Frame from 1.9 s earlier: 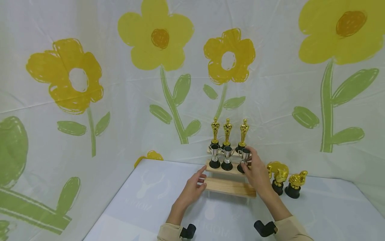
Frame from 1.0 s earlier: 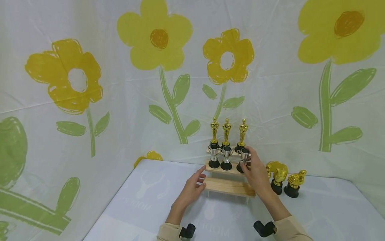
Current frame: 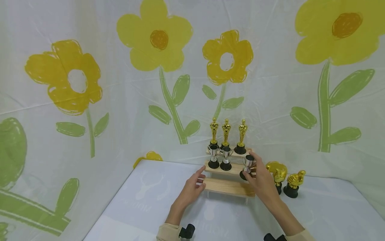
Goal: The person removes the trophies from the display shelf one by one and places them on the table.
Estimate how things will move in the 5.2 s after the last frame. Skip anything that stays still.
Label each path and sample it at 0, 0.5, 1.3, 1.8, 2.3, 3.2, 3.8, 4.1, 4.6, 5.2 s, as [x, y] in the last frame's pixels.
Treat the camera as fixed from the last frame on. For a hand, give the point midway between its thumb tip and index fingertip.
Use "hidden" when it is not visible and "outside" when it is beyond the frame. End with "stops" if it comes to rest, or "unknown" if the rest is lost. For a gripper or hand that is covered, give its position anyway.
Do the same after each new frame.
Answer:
silver cup trophy: [247, 167] [253, 171] [262, 181] [266, 187] [265, 189] stops
right hand: [246, 164] [252, 168] [260, 178] [264, 184] [263, 187] [262, 190] [263, 190] [263, 188] [265, 182] [264, 177]

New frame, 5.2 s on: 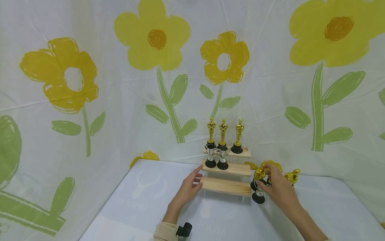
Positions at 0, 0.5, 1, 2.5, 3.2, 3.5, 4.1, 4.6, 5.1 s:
right hand: [260, 176] [256, 171] [248, 166] [223, 153] [221, 154] [221, 154] [221, 154] [222, 155] [225, 158]

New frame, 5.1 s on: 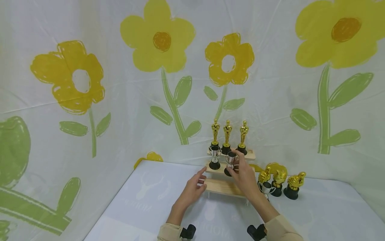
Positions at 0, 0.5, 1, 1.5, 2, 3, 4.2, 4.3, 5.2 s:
silver cup trophy: [230, 163] [237, 168] [246, 174] [261, 177] [280, 179] [287, 187] [281, 196] stops
right hand: [229, 160] [235, 165] [245, 171] [261, 176] [280, 175] [287, 185] [282, 193] stops

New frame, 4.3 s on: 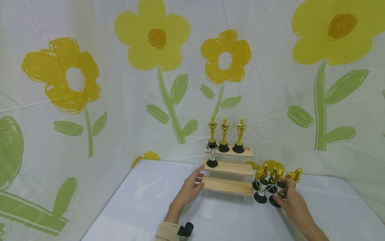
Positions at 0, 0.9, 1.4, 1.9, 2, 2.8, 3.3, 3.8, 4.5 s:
right hand: [279, 190] [279, 192] [279, 191] [279, 188] [278, 188] [272, 179] [258, 168] [236, 160] [214, 151]

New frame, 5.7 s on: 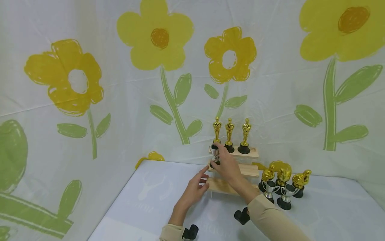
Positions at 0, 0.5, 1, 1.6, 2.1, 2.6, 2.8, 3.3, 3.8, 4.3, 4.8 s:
silver cup trophy: [215, 156] [215, 157] [216, 157] [216, 158] [216, 159] [218, 160] [220, 161] [232, 162] [248, 164] [273, 164] [304, 169]
right hand: [211, 153] [212, 154] [213, 154] [213, 155] [213, 156] [215, 157] [217, 158] [231, 159] [248, 161] [273, 163] [306, 168]

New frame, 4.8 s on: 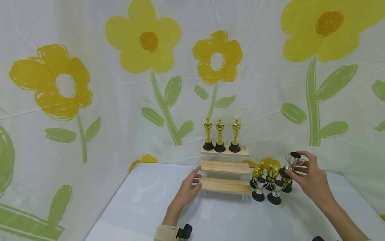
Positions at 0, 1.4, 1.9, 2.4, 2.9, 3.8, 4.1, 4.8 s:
silver cup trophy: [291, 165] [293, 192] stops
right hand: [292, 163] [296, 190] [295, 191] [294, 190] [294, 183] [274, 158] [262, 152] [239, 139]

